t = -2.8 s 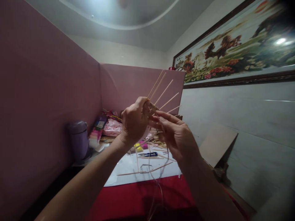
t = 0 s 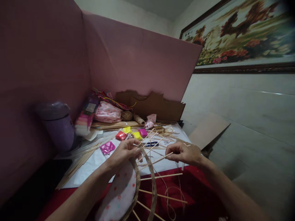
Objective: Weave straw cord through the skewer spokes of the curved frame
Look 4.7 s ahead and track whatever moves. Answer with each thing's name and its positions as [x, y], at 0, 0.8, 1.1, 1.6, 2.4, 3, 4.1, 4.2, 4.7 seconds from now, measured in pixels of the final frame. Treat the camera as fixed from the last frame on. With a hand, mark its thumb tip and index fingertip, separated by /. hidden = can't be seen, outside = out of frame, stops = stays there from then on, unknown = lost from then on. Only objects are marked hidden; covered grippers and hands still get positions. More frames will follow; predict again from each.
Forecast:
thin straw cord: [177, 175] [183, 181] [182, 185] [175, 191] [173, 195] [174, 196] [171, 195] [170, 195] [172, 197]
left hand: [144, 149]/[143, 147] [146, 153]/[147, 150] [145, 152]/[146, 148] [146, 151]/[147, 149] [147, 159]/[148, 156] [143, 160]/[148, 155] [144, 157]/[146, 151] [144, 157]/[146, 150] [142, 154]/[144, 147]
right hand: [166, 158]/[168, 160] [171, 142]/[171, 143] [173, 154]/[168, 153] [169, 170]/[162, 170] [163, 173]/[156, 171] [164, 174]/[157, 170] [167, 181]/[154, 179] [168, 181]/[155, 179] [170, 178]/[163, 178]

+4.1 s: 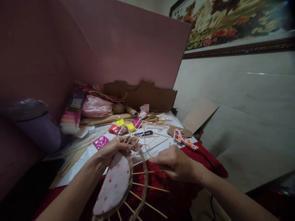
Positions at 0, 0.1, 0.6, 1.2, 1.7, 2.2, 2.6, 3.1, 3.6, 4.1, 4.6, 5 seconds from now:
curved skewer frame with polka-dot base: [128, 178] [128, 178] [128, 177] [128, 175] [129, 175] [128, 175] [128, 176] [128, 174] [129, 173] [131, 173] stops
thin straw cord: [164, 177] [163, 176] [165, 178] [166, 176] [166, 179] [166, 178] [165, 179] [164, 179] [167, 176] [153, 159] stops
left hand: [136, 147]/[139, 140] [137, 147]/[139, 140] [134, 144]/[136, 138] [130, 141]/[133, 133] [129, 141]/[132, 133] [130, 142]/[133, 134] [131, 142]/[133, 134] [128, 140]/[130, 132] [129, 139]/[130, 131] [129, 138]/[129, 131] stops
right hand: [160, 165]/[148, 165] [161, 165]/[149, 165] [163, 162]/[156, 163] [159, 157]/[154, 156] [157, 166]/[151, 162] [156, 161]/[148, 156] [155, 161]/[147, 159] [155, 160]/[149, 156] [165, 160]/[157, 161] [159, 166]/[150, 162] stops

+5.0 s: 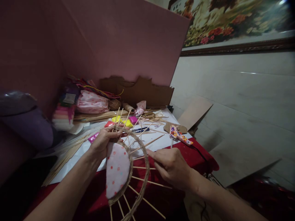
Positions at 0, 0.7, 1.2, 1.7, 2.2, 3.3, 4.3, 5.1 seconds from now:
curved skewer frame with polka-dot base: [129, 168] [128, 168] [129, 168] [129, 168] [125, 164] [129, 161] stops
thin straw cord: [149, 153] [148, 150] [148, 151] [149, 152] [160, 163] [157, 159] [150, 148] [150, 148]
left hand: [125, 133]/[125, 126] [126, 133]/[126, 125] [126, 133]/[127, 126] [126, 132]/[126, 126] [116, 130]/[117, 122] [117, 131]/[118, 125] [140, 146]/[144, 145] [139, 146]/[144, 144]
right hand: [154, 160]/[146, 155] [153, 160]/[145, 152] [155, 160]/[147, 153] [156, 161]/[148, 155] [170, 161]/[156, 158] [150, 150]/[157, 164] [147, 145]/[146, 153] [149, 151]/[143, 147]

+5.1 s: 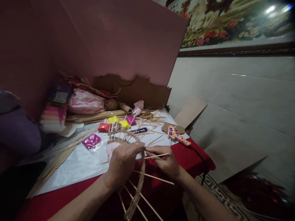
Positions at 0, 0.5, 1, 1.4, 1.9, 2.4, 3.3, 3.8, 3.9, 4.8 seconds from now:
thin straw cord: [150, 151] [158, 163] [149, 153] [147, 152] [148, 151] [159, 157] [149, 152] [152, 154] stops
left hand: [138, 149]/[144, 146] [135, 149]/[143, 148] [136, 149]/[142, 149] [136, 149]/[140, 149] [136, 150]/[141, 152] [135, 152]/[143, 152] [135, 146]/[138, 142] [134, 145]/[136, 139] stops
right hand: [148, 154]/[142, 150] [161, 154]/[156, 156] [162, 160]/[158, 161] [158, 163]/[155, 161] [153, 157]/[152, 157] [149, 144]/[149, 146] [154, 163]/[154, 165] [157, 162]/[148, 163] [155, 165]/[146, 164] [151, 166]/[145, 164]

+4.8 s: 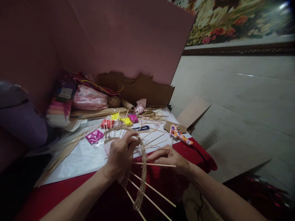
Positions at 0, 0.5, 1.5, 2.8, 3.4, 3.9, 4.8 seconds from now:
curved skewer frame with polka-dot base: [126, 160] [124, 155] [124, 153] [124, 153] [124, 153] [125, 151] [125, 148]
thin straw cord: [154, 151] [156, 151] [158, 152] [163, 155] [164, 155] [166, 154] [169, 149]
left hand: [136, 140]/[138, 135] [132, 139]/[138, 136] [133, 141]/[143, 141] [135, 140]/[141, 139] [146, 163]/[147, 161] [144, 159]/[148, 153] [147, 152]/[151, 142]
right hand: [153, 162]/[147, 160] [153, 166]/[146, 160] [158, 167]/[143, 168] [157, 173]/[150, 172] [157, 169]/[154, 170] [161, 169]/[156, 168] [167, 168]/[158, 161]

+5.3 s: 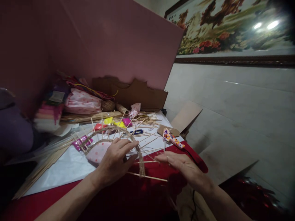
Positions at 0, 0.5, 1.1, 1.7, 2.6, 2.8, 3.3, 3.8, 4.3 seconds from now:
thin straw cord: [158, 158] [157, 159] [157, 160] [153, 159] [153, 161] [153, 161] [161, 180] [155, 149] [147, 152]
left hand: [135, 154]/[140, 144] [135, 153]/[140, 145] [135, 156]/[141, 146] [135, 156]/[142, 147] [137, 157]/[143, 147] [138, 156]/[144, 147] [138, 158]/[145, 149] [137, 158]/[144, 151] [135, 160]/[145, 154]
right hand: [168, 157]/[156, 161] [159, 160]/[155, 160] [157, 162]/[158, 164] [146, 158]/[149, 159] [146, 163]/[148, 163] [145, 162]/[147, 163] [149, 151]/[150, 153] [158, 146]/[160, 151] [148, 147]/[152, 153]

